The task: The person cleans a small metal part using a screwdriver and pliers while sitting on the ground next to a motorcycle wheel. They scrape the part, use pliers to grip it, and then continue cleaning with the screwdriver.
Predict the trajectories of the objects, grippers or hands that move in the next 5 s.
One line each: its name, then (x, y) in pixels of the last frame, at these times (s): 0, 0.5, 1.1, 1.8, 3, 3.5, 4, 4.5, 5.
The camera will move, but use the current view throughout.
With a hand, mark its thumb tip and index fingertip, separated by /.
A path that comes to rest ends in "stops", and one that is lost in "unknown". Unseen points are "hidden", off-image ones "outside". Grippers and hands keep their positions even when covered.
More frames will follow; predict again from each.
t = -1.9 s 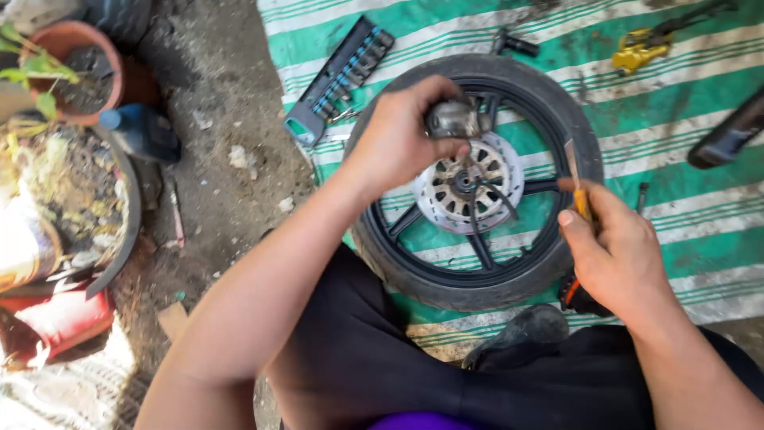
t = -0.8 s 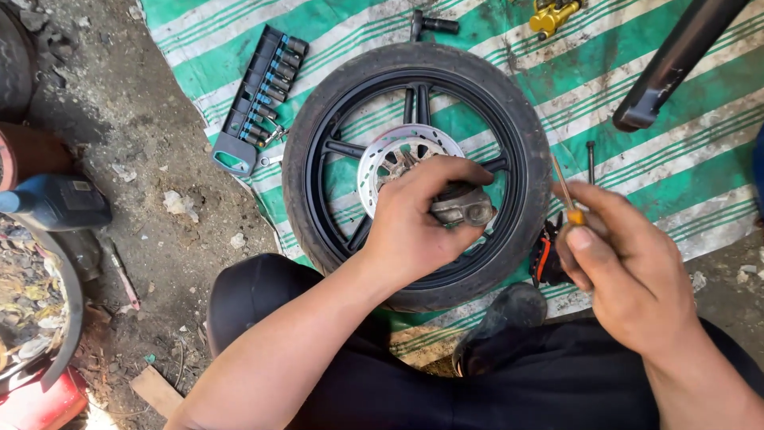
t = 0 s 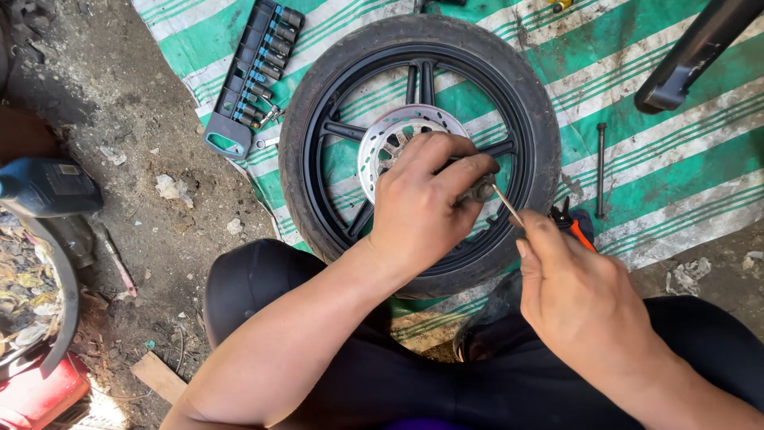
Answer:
left hand: (476, 187)/(492, 162) (479, 180)/(495, 156) (485, 201)/(509, 169) (485, 196)/(505, 167) (486, 177)/(500, 151) (480, 189)/(499, 167) (483, 198)/(498, 175) (481, 197)/(498, 170) (482, 191)/(494, 163)
right hand: (529, 252)/(525, 212) (531, 239)/(520, 221) (537, 253)/(537, 228) (535, 250)/(537, 217) (523, 242)/(522, 211) (552, 244)/(540, 221) (530, 256)/(522, 235) (530, 252)/(525, 228) (530, 239)/(527, 214)

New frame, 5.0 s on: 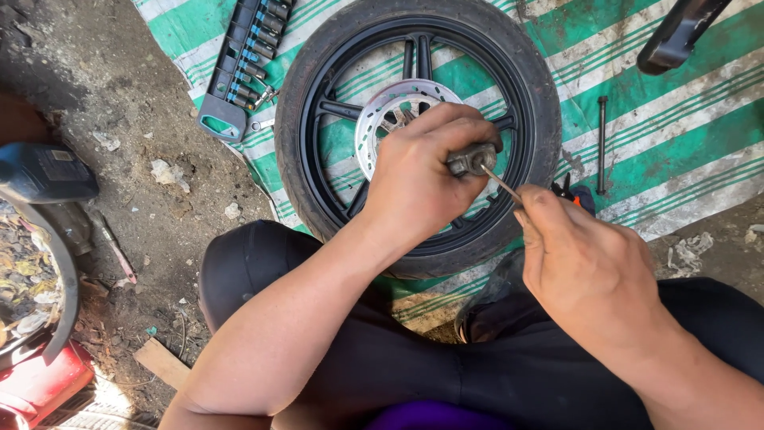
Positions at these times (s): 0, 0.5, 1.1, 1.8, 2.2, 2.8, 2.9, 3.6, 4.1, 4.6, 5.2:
small gray metal gear housing: (472, 160) (476, 163) (474, 164) (472, 155) (482, 159) (486, 159) (486, 161) (482, 157) (478, 170) (480, 175) (484, 158)
yellow-handled screwdriver: (526, 204) (541, 209) (537, 214) (532, 208) (554, 210) (546, 201) (542, 195) (545, 197) (534, 211) (538, 220) (549, 201)
left hand: (479, 169)/(491, 138) (478, 180)/(492, 143) (477, 172)/(491, 139) (479, 166)/(491, 129) (494, 167)/(500, 127) (501, 165)/(497, 132) (513, 161)/(500, 139) (520, 172)/(507, 148) (513, 193)/(506, 170) (501, 198)/(509, 176) (494, 167)/(501, 141)
right hand: (530, 218)/(527, 192) (538, 223)/(534, 203) (536, 229)/(530, 205) (524, 226)/(523, 203) (554, 222)/(555, 207) (547, 217)/(550, 195) (540, 211)/(544, 188) (545, 208)/(546, 183) (529, 229)/(529, 208) (548, 239)/(544, 221) (552, 216)/(559, 206)

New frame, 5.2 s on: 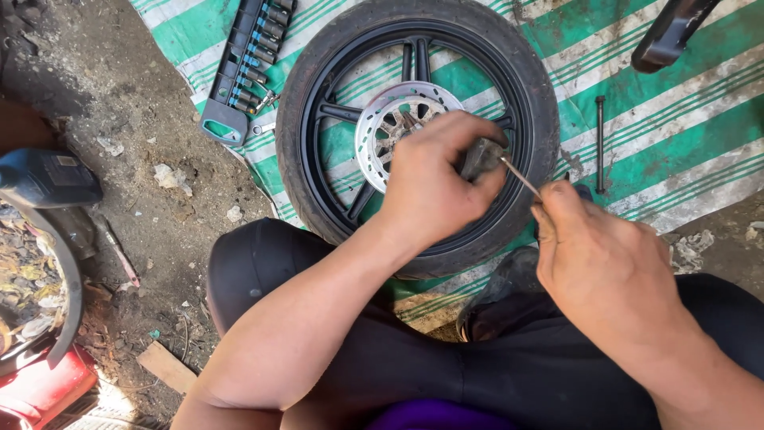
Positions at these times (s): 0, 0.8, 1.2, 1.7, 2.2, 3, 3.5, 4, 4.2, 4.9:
small gray metal gear housing: (481, 159) (480, 170) (473, 158) (362, 111) (475, 160) (478, 170) (481, 181) stops
yellow-handled screwdriver: (544, 201) (542, 211) (531, 211) (561, 196) (550, 208) (545, 215) (554, 226) (551, 230) (567, 225) (554, 228)
left hand: (491, 168)/(497, 142) (506, 183)/(506, 159) (496, 169)/(493, 146) (336, 66)/(355, 65) (492, 171)/(493, 142) (496, 189)/(507, 158) (504, 204)/(513, 173) (503, 206)/(516, 179) (500, 198)/(511, 167) (504, 200)/(513, 170)
right hand: (548, 215)/(554, 206) (540, 228)/(536, 207) (532, 226)/(531, 204) (557, 219)/(549, 205) (554, 226)/(542, 194) (548, 230)/(543, 193) (559, 247)/(551, 207) (558, 252)/(547, 211) (574, 247)/(565, 205) (552, 247)/(526, 233)

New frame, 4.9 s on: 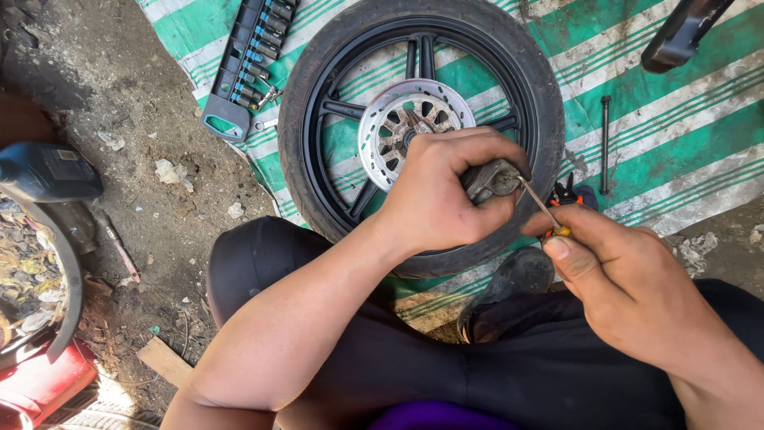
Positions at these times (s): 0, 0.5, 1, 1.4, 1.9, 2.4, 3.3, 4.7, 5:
small gray metal gear housing: (491, 180) (488, 169) (494, 171) (493, 166) (494, 175) (499, 164) (505, 163) (514, 172) (512, 184)
yellow-handled screwdriver: (560, 229) (578, 229) (558, 218) (558, 213) (555, 224) (564, 210) (574, 209) (576, 214) (575, 223)
left hand: (511, 201)/(521, 171) (502, 185)/(517, 153) (501, 181)/(513, 149) (505, 179)/(513, 146) (516, 192)/(528, 167) (518, 183)/(523, 152) (529, 185)/(532, 169) (534, 200)/(544, 177) (536, 217)/(572, 179)
right hand: (558, 249)/(532, 234) (574, 245)/(564, 217) (556, 233)/(551, 196) (558, 225)/(560, 187) (552, 240)/(552, 203) (562, 223)/(564, 191) (572, 221)/(568, 185) (565, 230)/(562, 214) (562, 242)/(562, 228)

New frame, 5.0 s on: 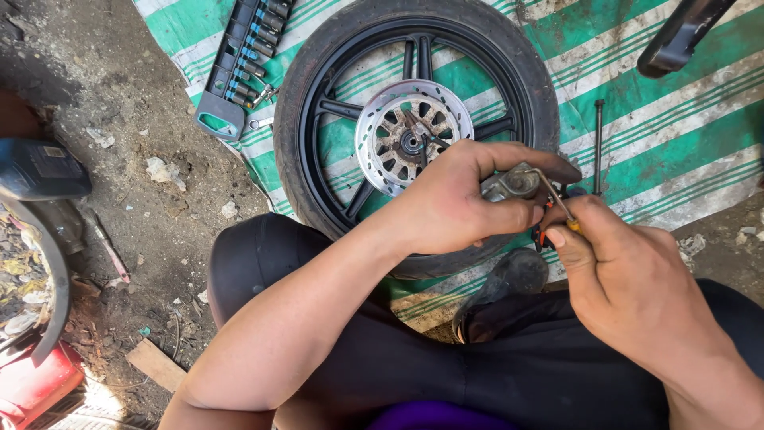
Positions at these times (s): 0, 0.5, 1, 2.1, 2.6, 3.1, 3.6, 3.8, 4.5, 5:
small gray metal gear housing: (511, 183) (499, 202) (491, 217) (492, 169) (490, 172) (495, 177) (495, 184) (496, 186) (497, 230) (496, 221)
yellow-handled screwdriver: (572, 222) (563, 236) (554, 252) (556, 216) (559, 215) (562, 211) (564, 221) (563, 227) (565, 256) (573, 250)
left hand: (534, 216)/(571, 178) (517, 231)/(568, 198) (490, 254)/(546, 209) (505, 203)/(503, 161) (518, 218)/(516, 132) (519, 213)/(523, 133) (504, 224)/(528, 168) (498, 228)/(522, 187) (457, 259)/(516, 259) (460, 243)/(513, 246)
right hand: (560, 241)/(560, 227) (554, 258)/(550, 242) (552, 274)/(550, 260) (568, 238)/(549, 194) (572, 236)/(549, 190) (577, 235)/(557, 185) (580, 242)/(559, 198) (578, 249)/(557, 207) (574, 277)/(553, 244) (579, 265)/(548, 251)

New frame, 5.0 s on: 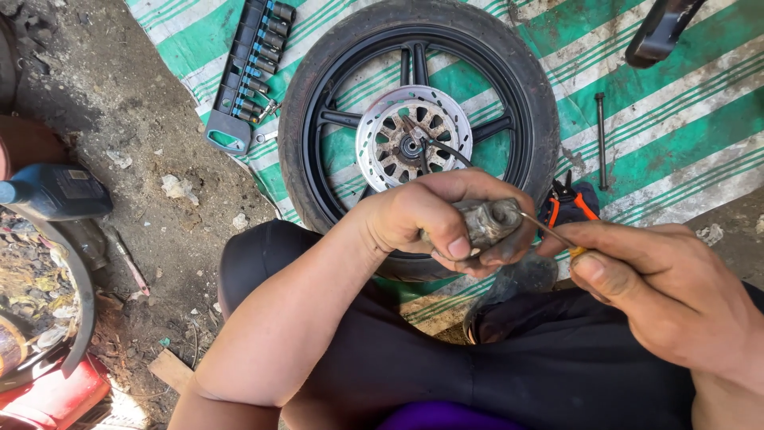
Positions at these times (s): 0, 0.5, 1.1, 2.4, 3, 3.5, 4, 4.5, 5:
small gray metal gear housing: (487, 223) (487, 194) (496, 194) (493, 227) (479, 280) (477, 285) (484, 208) (489, 179) (488, 171)
yellow-handled screwdriver: (575, 250) (570, 239) (560, 225) (568, 252) (560, 294) (557, 292) (585, 237) (574, 231) (544, 239)
left hand: (452, 246)/(506, 247) (488, 236)/(507, 207) (508, 212)/(509, 159) (475, 261)/(505, 258) (440, 287)/(477, 316) (450, 286)/(479, 319) (477, 253)/(508, 221) (497, 204)/(505, 152) (525, 189)/(501, 142)
right hand: (582, 264)/(550, 251) (579, 258)/(567, 223) (571, 241)/(566, 209) (582, 275)/(562, 240) (568, 313)/(547, 280) (566, 313)/(543, 284) (603, 255)/(562, 232) (582, 248)/(569, 214) (552, 261)/(523, 239)

